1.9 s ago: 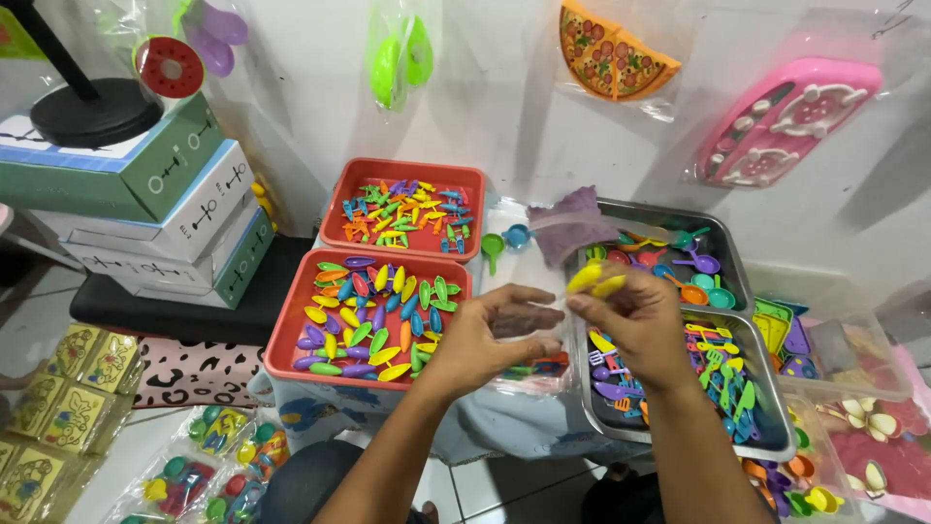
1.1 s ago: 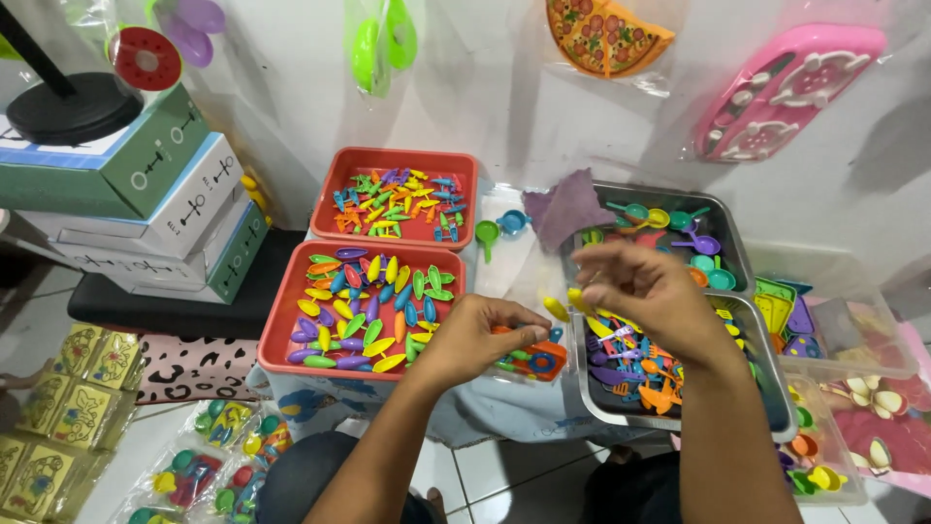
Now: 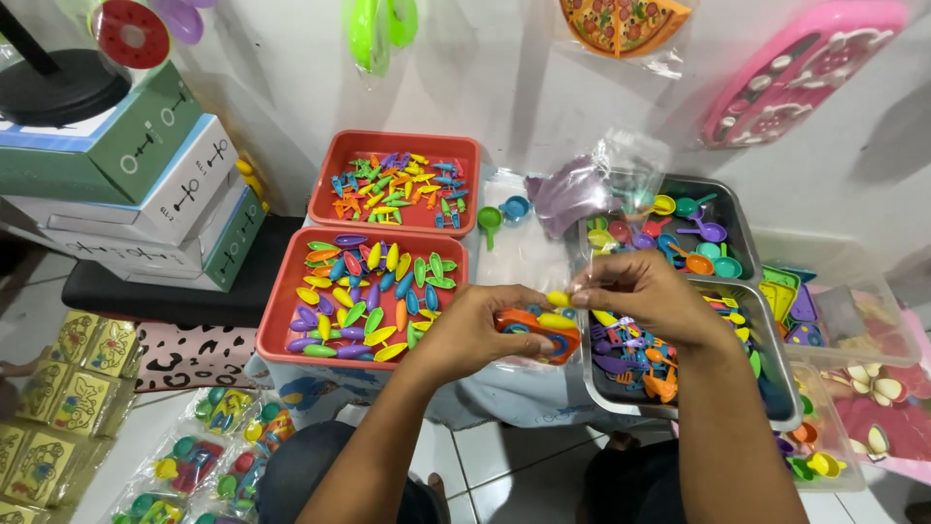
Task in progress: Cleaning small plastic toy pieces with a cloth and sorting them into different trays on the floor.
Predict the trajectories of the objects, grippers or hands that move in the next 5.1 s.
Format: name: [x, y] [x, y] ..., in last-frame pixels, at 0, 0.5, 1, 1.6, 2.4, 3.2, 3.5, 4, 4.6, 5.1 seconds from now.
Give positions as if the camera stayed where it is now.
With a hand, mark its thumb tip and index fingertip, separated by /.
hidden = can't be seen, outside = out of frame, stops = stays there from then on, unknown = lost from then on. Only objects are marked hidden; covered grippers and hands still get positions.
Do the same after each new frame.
clear plastic bag with orange toy stove: [553, 291] [548, 293] [544, 284] [549, 274] [541, 271] [543, 271] [508, 295] [507, 289] [490, 295] [595, 327]
yellow toy corn pieces: [557, 310] [559, 321] [553, 309] [560, 299] [556, 311] [558, 312] [513, 338] [514, 336] [497, 348] [524, 376]
small blue toy pot: [515, 208] [515, 208] [515, 208] [515, 208] [515, 208] [515, 208] [515, 208] [515, 208] [529, 188] [679, 342]
left hand: [546, 354]/[547, 313] [546, 367]/[552, 309] [536, 356]/[550, 300] [538, 345]/[543, 299] [534, 334]/[538, 288] [541, 296]/[528, 244] [511, 252]/[530, 236] [487, 239]/[497, 219] [483, 240]/[497, 228] [561, 330]/[573, 322]
right hand: [581, 297]/[576, 288] [579, 291]/[577, 278] [568, 283]/[563, 260] [577, 278]/[571, 262] [571, 299]/[568, 278] [565, 275]/[558, 281] [529, 346]/[522, 304] [559, 246]/[550, 235] [547, 185]/[549, 181] [667, 324]/[660, 317]

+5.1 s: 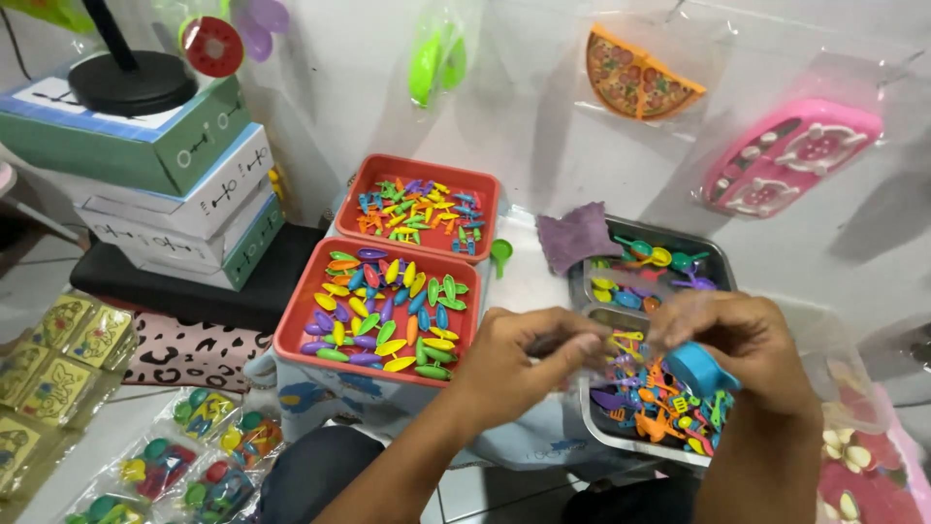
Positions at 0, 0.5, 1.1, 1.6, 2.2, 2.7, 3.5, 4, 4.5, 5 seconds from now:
clear plastic bag with orange toy stove: [618, 349] [560, 362] [556, 366] [549, 369] [551, 370] [545, 373] [543, 360] [550, 352] [540, 307] [498, 269]
yellow toy corn pieces: [539, 393] [560, 422] [559, 418] [552, 425] [554, 425] [550, 426] [548, 422] [554, 405] [546, 336] [509, 306]
small blue toy pot: [698, 367] [650, 289] [618, 280] [608, 286] [604, 307] [592, 301] [545, 316] [536, 374] [525, 298] [482, 272]
left hand: [592, 348]/[602, 342] [554, 303]/[563, 298] [575, 326]/[583, 313] [571, 323]/[578, 308] [573, 327]/[575, 310] [567, 325]/[563, 297] [545, 289]/[546, 266] [573, 355]/[577, 291] [548, 318]/[552, 284] [508, 286]/[504, 246]
right hand: [681, 353]/[675, 346] [648, 288]/[642, 275] [616, 277]/[623, 269] [608, 283]/[615, 275] [600, 305]/[605, 294] [592, 301]/[597, 293] [580, 294]/[579, 286] [612, 284]/[612, 278] [608, 257]/[607, 255] [518, 270]/[519, 267]

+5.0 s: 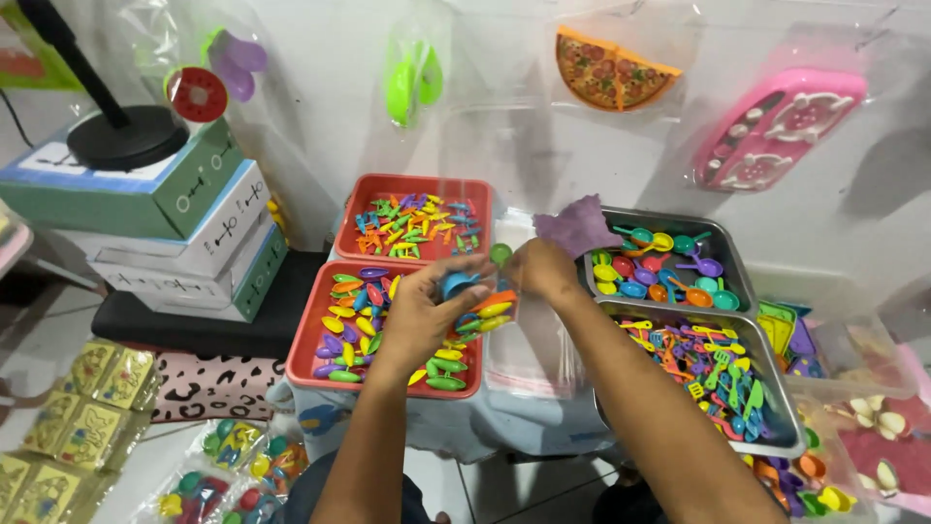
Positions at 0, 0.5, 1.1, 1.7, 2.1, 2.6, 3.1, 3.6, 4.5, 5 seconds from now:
clear plastic bag with orange toy stove: [480, 279] [518, 308] [566, 334] [582, 344] [572, 344] [559, 302] [545, 304] [536, 305] [540, 304] [545, 307]
yellow toy corn pieces: [495, 314] [528, 344] [564, 373] [561, 385] [568, 381] [566, 339] [549, 343] hidden hidden hidden
small blue toy pot: [460, 285] [496, 309] [542, 340] [552, 354] [548, 339] [536, 313] [524, 314] [521, 315] [520, 313] [531, 303]
small green toy pan: [502, 255] [528, 239] [778, 241] [736, 263] [605, 354] [580, 311] [559, 318] [552, 321] [556, 310] [567, 309]
left hand: [491, 296]/[484, 255] [529, 325]/[527, 285] [568, 363]/[574, 329] [575, 378]/[584, 343] [575, 361]/[582, 329] [534, 302]/[543, 279] [510, 281]/[523, 273] [509, 282]/[512, 271] [507, 283]/[484, 243] [518, 289]/[515, 282]
right hand: [512, 275]/[513, 272] [535, 271]/[539, 264] [822, 258]/[868, 247] [711, 271]/[725, 256] [721, 256]/[743, 223] [589, 289]/[587, 280] [592, 289]/[586, 281] [588, 285]/[581, 277] [592, 283]/[615, 247] [595, 291]/[600, 279]

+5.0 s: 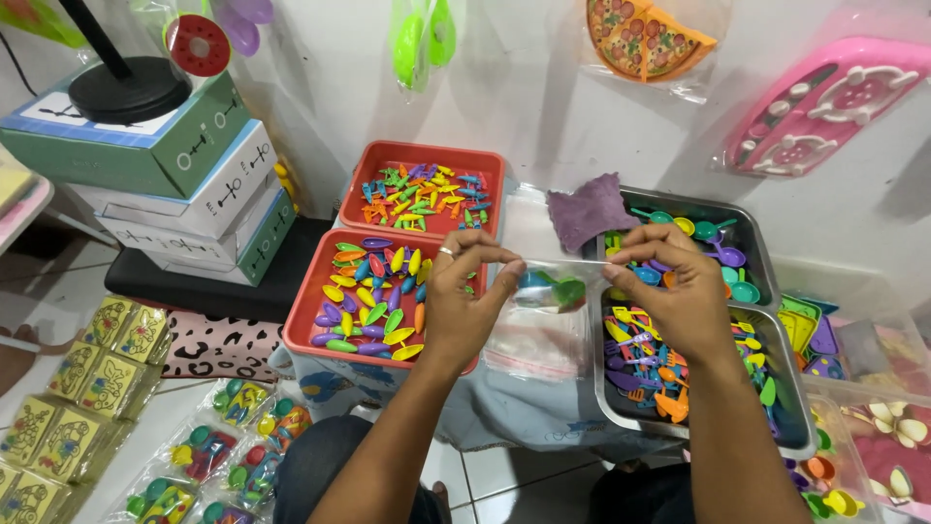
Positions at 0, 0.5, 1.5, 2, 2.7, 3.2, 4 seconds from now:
clear plastic bag with orange toy stove: [550, 288] [601, 313] [561, 264] [547, 258] [563, 259] [561, 270] [543, 275]
yellow toy corn pieces: hidden [621, 346] [570, 291] [560, 282] [574, 288] [579, 293] hidden
small blue toy pot: [535, 284] [580, 315] [535, 256] [522, 248] [542, 250] [535, 258] hidden
small green toy pan: [567, 293] [624, 312] [578, 261] [560, 245] [581, 250] [577, 255] hidden
left hand: [522, 268]/[518, 260] [582, 357]/[581, 300] [541, 276]/[536, 279] [539, 284]/[523, 275] [568, 321]/[549, 274] [527, 288]/[540, 250] [515, 269]/[568, 262]
right hand: [605, 274]/[611, 261] [643, 247]/[646, 247] [573, 311]/[578, 248] [574, 292]/[575, 269] [585, 295]/[583, 253] [587, 291]/[578, 259] [518, 304]/[510, 236]

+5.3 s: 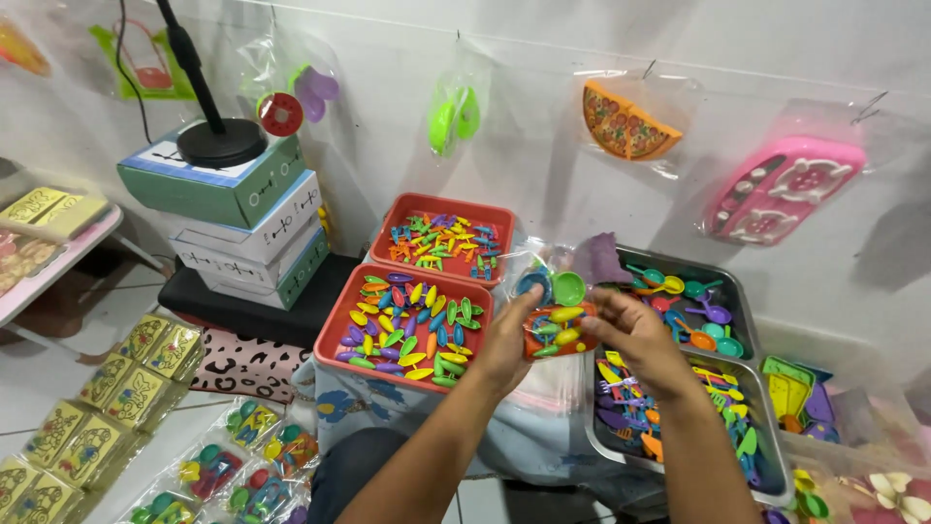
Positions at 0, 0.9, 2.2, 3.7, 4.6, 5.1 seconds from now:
clear plastic bag with orange toy stove: [550, 303] outside outside outside hidden hidden
small blue toy pot: [534, 287] outside outside outside hidden hidden
small green toy pan: [569, 288] outside outside outside hidden hidden
purple toy stove with yellow burners: hidden hidden hidden hidden [927, 389] [823, 400]
left hand: [537, 277]/[561, 285] outside outside outside/[210, 510] [568, 370]/[565, 325] [586, 369]/[570, 325]
right hand: [580, 325]/[577, 300] [380, 461]/[370, 435] [437, 444]/[436, 425] [484, 419]/[479, 392] [929, 397]/outside [795, 375]/[808, 377]

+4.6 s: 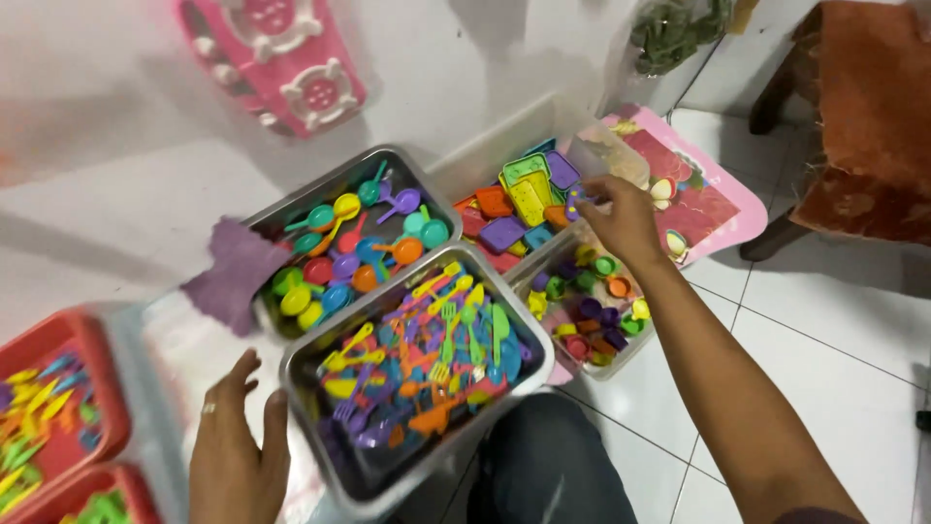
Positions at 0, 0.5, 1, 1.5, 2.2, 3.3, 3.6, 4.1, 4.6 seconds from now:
purple toy stove with yellow burners: [577, 201] [512, 266] [420, 357] [221, 421] [220, 412] [236, 426] [230, 414] [201, 398] [151, 428]
purple cloth: [233, 274] [233, 274] [233, 274] [338, 261] [219, 398] [215, 381] [232, 375] [217, 393] [207, 402]
left hand: [282, 405]/[253, 360] [297, 393]/[262, 351] [379, 390]/[367, 321] [106, 407]/[206, 340] [137, 415]/[206, 324] [178, 400]/[241, 330] [177, 405]/[223, 328] [142, 409]/[201, 335] [61, 448]/[121, 351]
right hand: [580, 207]/[585, 188] [512, 229]/[522, 222] [447, 345]/[420, 301] [381, 279]/[355, 265] [263, 417]/[246, 398] [239, 391]/[238, 381] [254, 375]/[252, 374] [241, 431]/[225, 411] [251, 427]/[235, 413]

